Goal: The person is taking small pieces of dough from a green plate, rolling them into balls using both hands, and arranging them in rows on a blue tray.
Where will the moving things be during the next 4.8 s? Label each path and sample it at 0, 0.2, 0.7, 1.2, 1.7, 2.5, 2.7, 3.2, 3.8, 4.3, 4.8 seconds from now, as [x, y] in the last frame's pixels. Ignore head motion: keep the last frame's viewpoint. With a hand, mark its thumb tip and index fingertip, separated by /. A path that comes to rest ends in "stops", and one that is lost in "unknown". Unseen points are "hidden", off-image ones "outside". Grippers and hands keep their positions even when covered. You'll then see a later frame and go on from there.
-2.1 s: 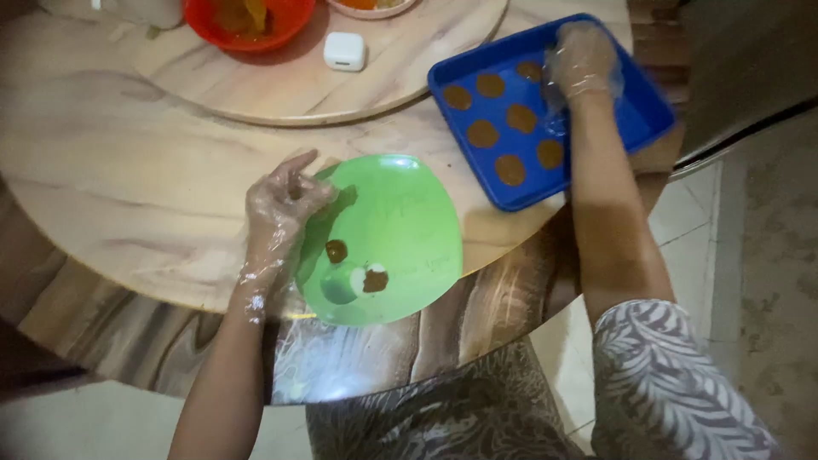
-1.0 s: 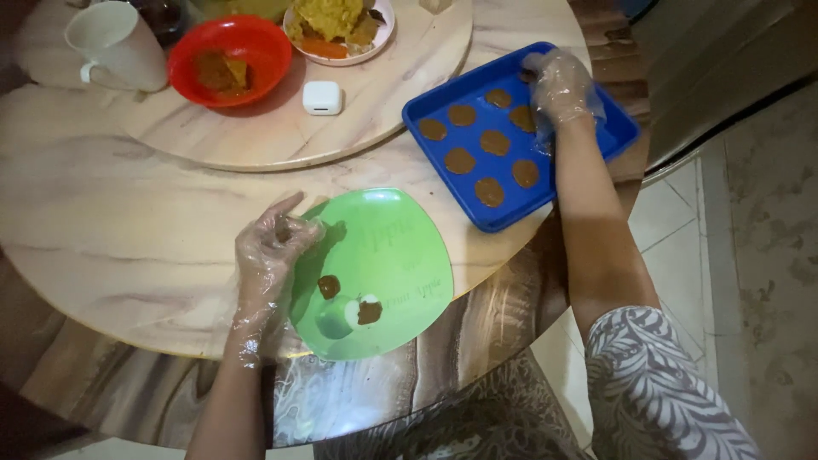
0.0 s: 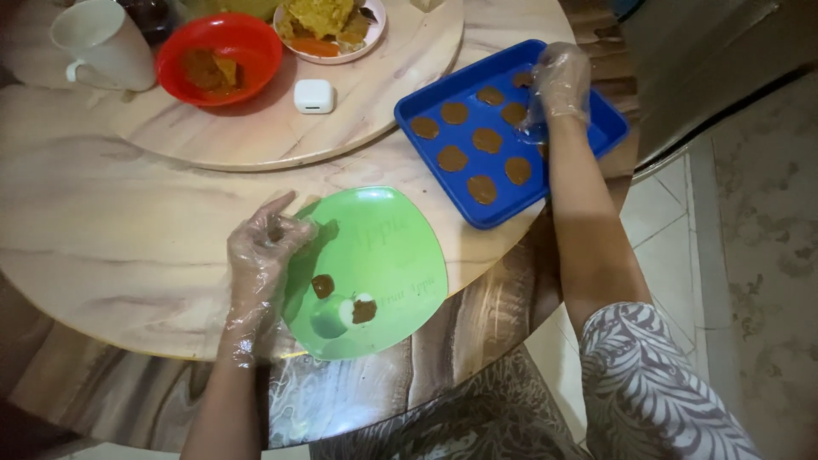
brown dough piece: [322, 286] [322, 286] [322, 286] [322, 286] [322, 286] [320, 286] hidden hidden hidden hidden [322, 223]
left hand: [313, 225]/[295, 193] [313, 223]/[295, 192] [314, 220]/[297, 189] [322, 217]/[300, 192] [310, 219]/[288, 195] [299, 222]/[286, 195] [305, 228]/[297, 205] [310, 229]/[306, 204] [313, 221]/[298, 200] [349, 238]/[328, 213] [354, 243]/[336, 230]
right hand: [542, 68]/[534, 66] [543, 69]/[530, 63] [518, 86]/[526, 87] [489, 87]/[528, 64] [457, 65]/[447, 72] [315, 292]/[302, 280] [337, 182]/[336, 170] [338, 255]/[328, 246] [336, 252]/[325, 253] [332, 228]/[322, 224] [327, 220]/[321, 204]

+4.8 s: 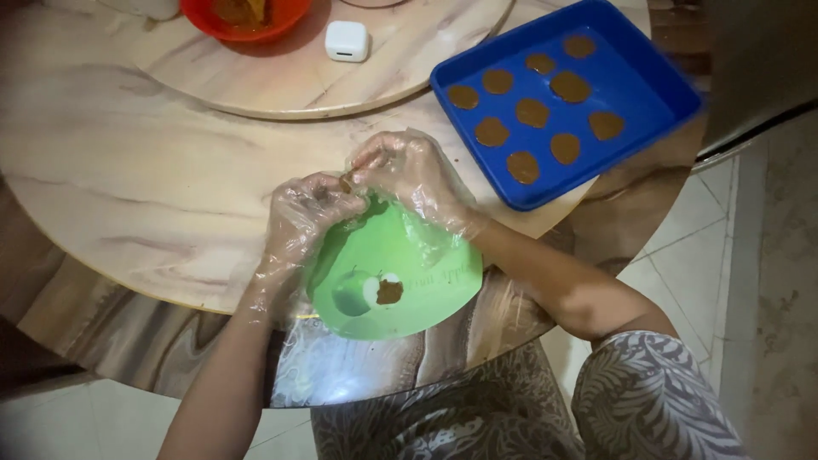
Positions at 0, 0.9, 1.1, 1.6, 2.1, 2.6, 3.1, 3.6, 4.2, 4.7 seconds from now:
left hand: [379, 208]/[360, 191] [360, 196]/[352, 201] [364, 204]/[355, 200] [368, 198]/[348, 199] [368, 210]/[359, 205] [363, 213]/[357, 214] [356, 220]/[350, 221] [364, 227]/[355, 228] [357, 211]/[346, 208] [362, 212]/[360, 210]
right hand: [352, 180]/[348, 161] [347, 198]/[343, 181] [345, 195]/[334, 181] [350, 180]/[342, 172] [351, 188]/[342, 178] [355, 210]/[343, 202] [353, 212]/[343, 202] [350, 198]/[347, 200] [345, 198]/[347, 188] [349, 200]/[350, 192]

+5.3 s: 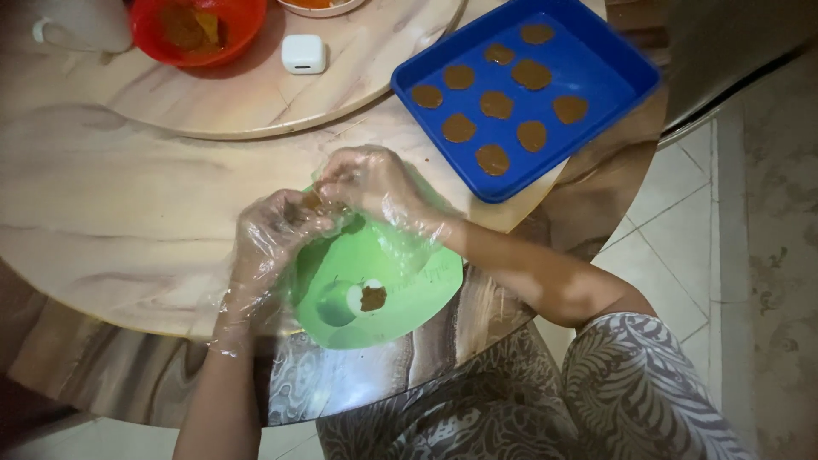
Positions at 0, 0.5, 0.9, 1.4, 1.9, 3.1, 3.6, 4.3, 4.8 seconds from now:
brown dough piece: [312, 201] [320, 209] [321, 219] [309, 216] [317, 223] [322, 214] [315, 230] [314, 223] [317, 212]
left hand: [336, 220]/[320, 210] [336, 223]/[325, 219] [338, 242]/[331, 240] [331, 232]/[324, 231] [336, 241]/[331, 243] [324, 238]/[314, 233] [321, 245]/[321, 243] [332, 240]/[329, 235] [326, 238]/[327, 229]
right hand: [320, 203]/[321, 191] [324, 218]/[324, 208] [326, 228]/[318, 212] [315, 216]/[311, 204] [316, 223]/[318, 217] [323, 234]/[311, 215] [322, 240]/[314, 229] [319, 220]/[314, 210] [315, 226]/[310, 215]

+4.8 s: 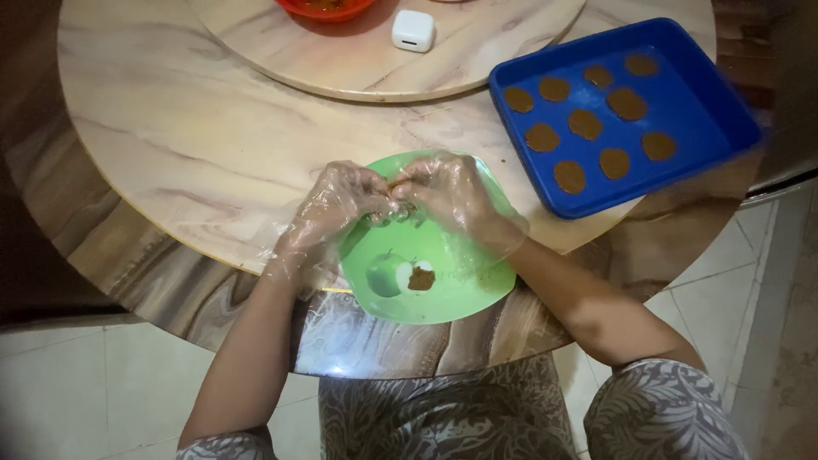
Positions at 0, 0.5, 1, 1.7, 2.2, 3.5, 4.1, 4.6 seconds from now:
brown dough piece: [394, 184] [393, 175] [405, 171] [396, 184] [394, 167] [389, 191] [392, 186] [401, 171]
left hand: [395, 210]/[397, 203] [397, 185]/[390, 178] [407, 201]/[400, 198] [406, 203]/[403, 197] [398, 181]/[392, 171] [399, 170]/[391, 170] [400, 164]/[393, 166] [391, 176]/[386, 162]
right hand: [389, 196]/[388, 185] [392, 181]/[384, 165] [395, 176]/[399, 168] [392, 186]/[391, 174] [393, 182]/[389, 169] [383, 192]/[368, 156] [392, 175]/[388, 147] [398, 181]/[399, 152]

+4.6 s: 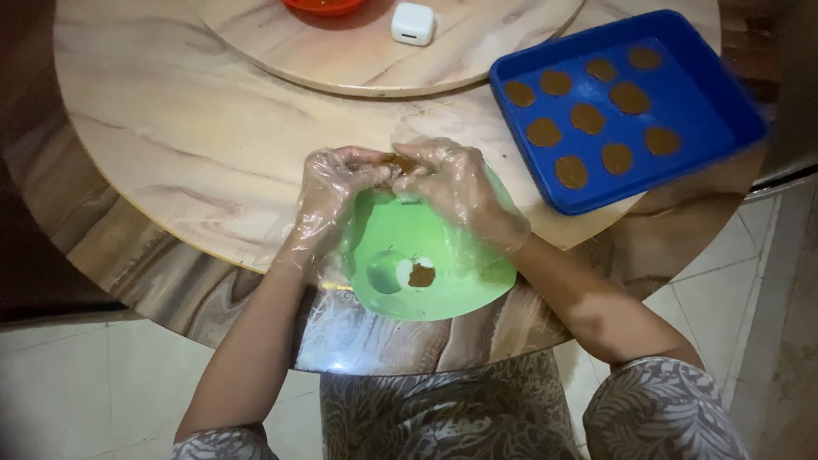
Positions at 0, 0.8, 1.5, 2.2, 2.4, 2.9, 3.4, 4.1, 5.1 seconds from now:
brown dough piece: [400, 166] [400, 157] [388, 177] [394, 189] [392, 182] [393, 189] [400, 170] stops
left hand: [390, 172]/[385, 157] [405, 169]/[395, 146] [400, 162]/[398, 162] [406, 161]/[397, 149] [394, 160]/[387, 152] [404, 165]/[394, 159] [416, 172]/[396, 143] [411, 167]/[395, 143] [398, 147]/[394, 149]
right hand: [397, 176]/[398, 147] [397, 175]/[394, 146] [396, 180]/[389, 148] [394, 172]/[400, 155] [397, 164]/[400, 150] [400, 176]/[406, 162] [405, 163]/[396, 147] [395, 168]/[402, 158] [395, 165]/[399, 145]

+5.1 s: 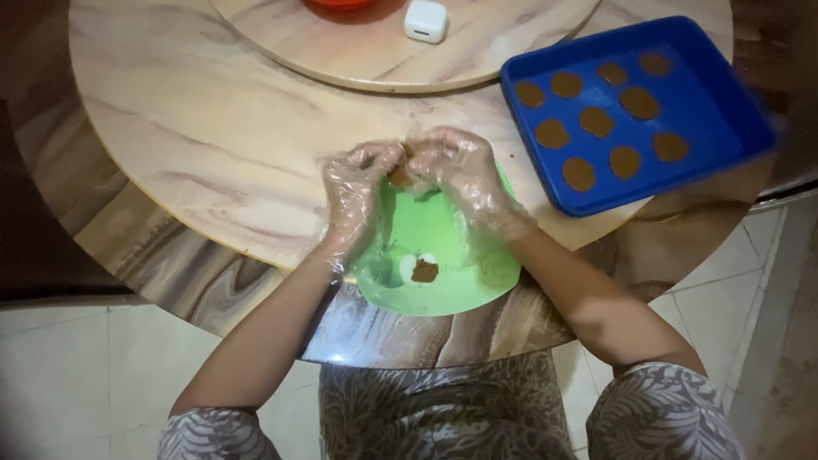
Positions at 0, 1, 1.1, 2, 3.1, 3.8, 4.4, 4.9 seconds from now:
brown dough piece: [401, 166] [420, 156] [417, 150] [407, 159] [412, 155] [410, 144] [694, 75] [673, 88]
left hand: [407, 144]/[402, 145] [418, 160]/[412, 158] [416, 156]/[411, 156] [411, 155]/[402, 141] [399, 153]/[401, 136] [415, 165]/[404, 130] stops
right hand: [402, 161]/[407, 142] [408, 168]/[414, 155] [410, 162]/[414, 148] [410, 170]/[418, 156] [423, 145]/[422, 139] [410, 160]/[420, 143] [707, 73]/[709, 63] [680, 81]/[687, 68]

